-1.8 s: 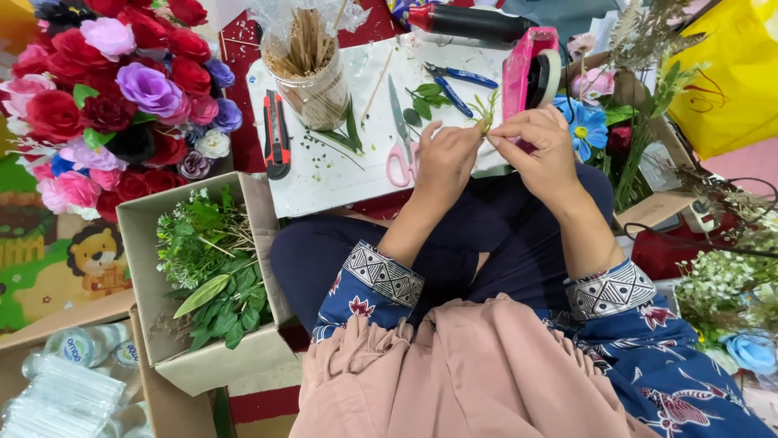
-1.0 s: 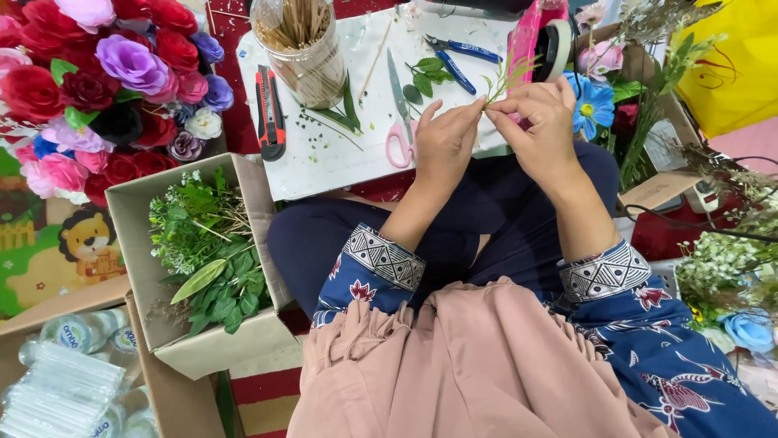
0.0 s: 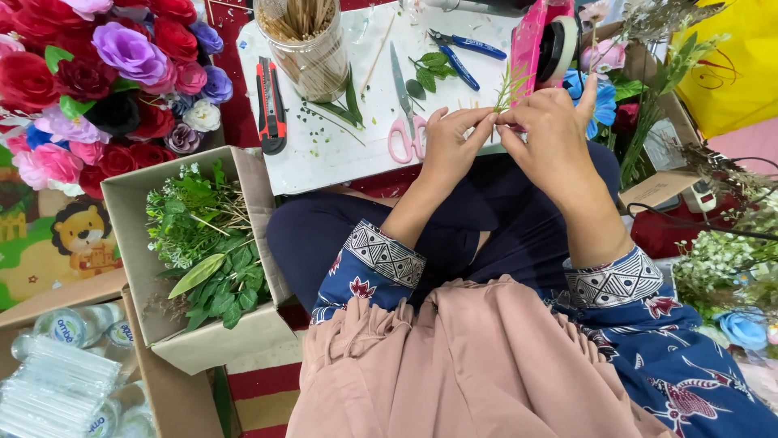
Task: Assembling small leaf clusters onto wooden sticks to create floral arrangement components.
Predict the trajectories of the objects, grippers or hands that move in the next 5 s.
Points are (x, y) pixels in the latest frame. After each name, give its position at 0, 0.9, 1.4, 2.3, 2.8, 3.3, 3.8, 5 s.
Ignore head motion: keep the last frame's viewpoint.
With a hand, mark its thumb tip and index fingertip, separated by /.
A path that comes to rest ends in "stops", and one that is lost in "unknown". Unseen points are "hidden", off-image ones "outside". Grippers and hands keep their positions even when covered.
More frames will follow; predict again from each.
light green leaf sprig on a wooden stick: (502, 102) (496, 99) (478, 92) (508, 120) (507, 114) (503, 108) (507, 106) (501, 108)
left hand: (494, 119)/(499, 115) (488, 114)/(492, 111) (474, 104)/(482, 105) (495, 125)/(505, 125) (497, 121)/(505, 121) (501, 126)/(502, 109) (506, 123)/(481, 80) (506, 121)/(465, 67)
right hand: (497, 128)/(499, 128) (489, 134)/(499, 120) (481, 125)/(489, 113) (505, 135)/(502, 137) (512, 133)/(495, 139) (502, 137)/(497, 133) (499, 128)/(502, 122) (496, 133)/(497, 129)

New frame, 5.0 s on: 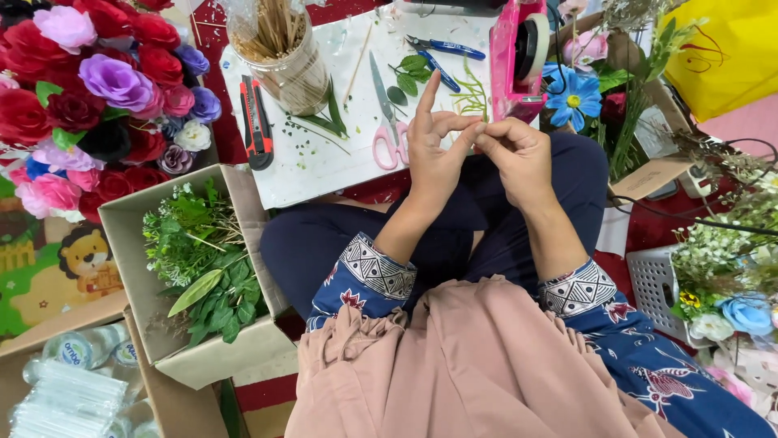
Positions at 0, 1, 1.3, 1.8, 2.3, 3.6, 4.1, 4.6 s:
light green leaf sprig on a wooden stick: (478, 111) (474, 114) (467, 115) (467, 113) (485, 117) (503, 113) (501, 113) (484, 125)
left hand: (483, 123)/(438, 74) (477, 124)/(473, 111) (475, 122)/(470, 118) (487, 128)/(481, 119) (482, 126)/(483, 121) (486, 131)/(488, 122) (497, 143)/(490, 106) (481, 121)/(483, 131)
right hand: (476, 135)/(477, 131) (473, 136)/(478, 130) (470, 139)/(475, 134) (470, 142)/(472, 139) (473, 143)/(475, 141) (496, 98)/(506, 106) (500, 105)/(512, 101) (491, 124)/(493, 120)

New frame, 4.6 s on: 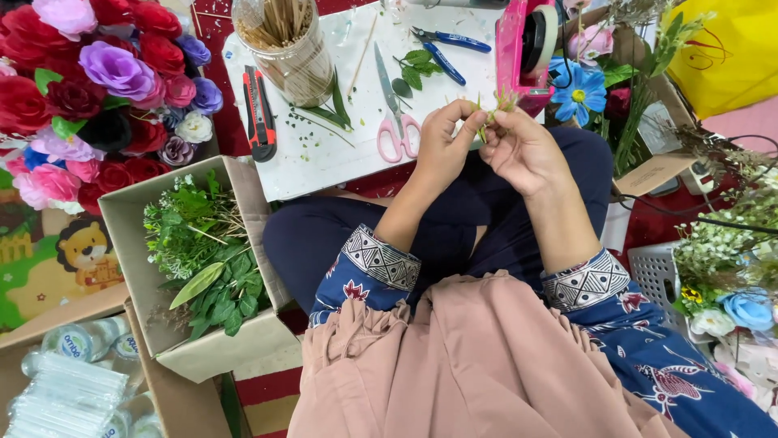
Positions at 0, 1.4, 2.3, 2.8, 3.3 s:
light green leaf sprig on a wooden stick: (489, 116) (463, 93) (484, 101) (467, 120) (446, 141)
left hand: (486, 111)/(487, 122) (453, 96)/(461, 103) (490, 114)/(491, 106) (475, 138)/(470, 129) (457, 169)/(429, 133)
right hand: (495, 114)/(497, 111) (443, 131)/(442, 124) (476, 127)/(472, 125) (458, 145)/(461, 153) (450, 166)/(447, 160)

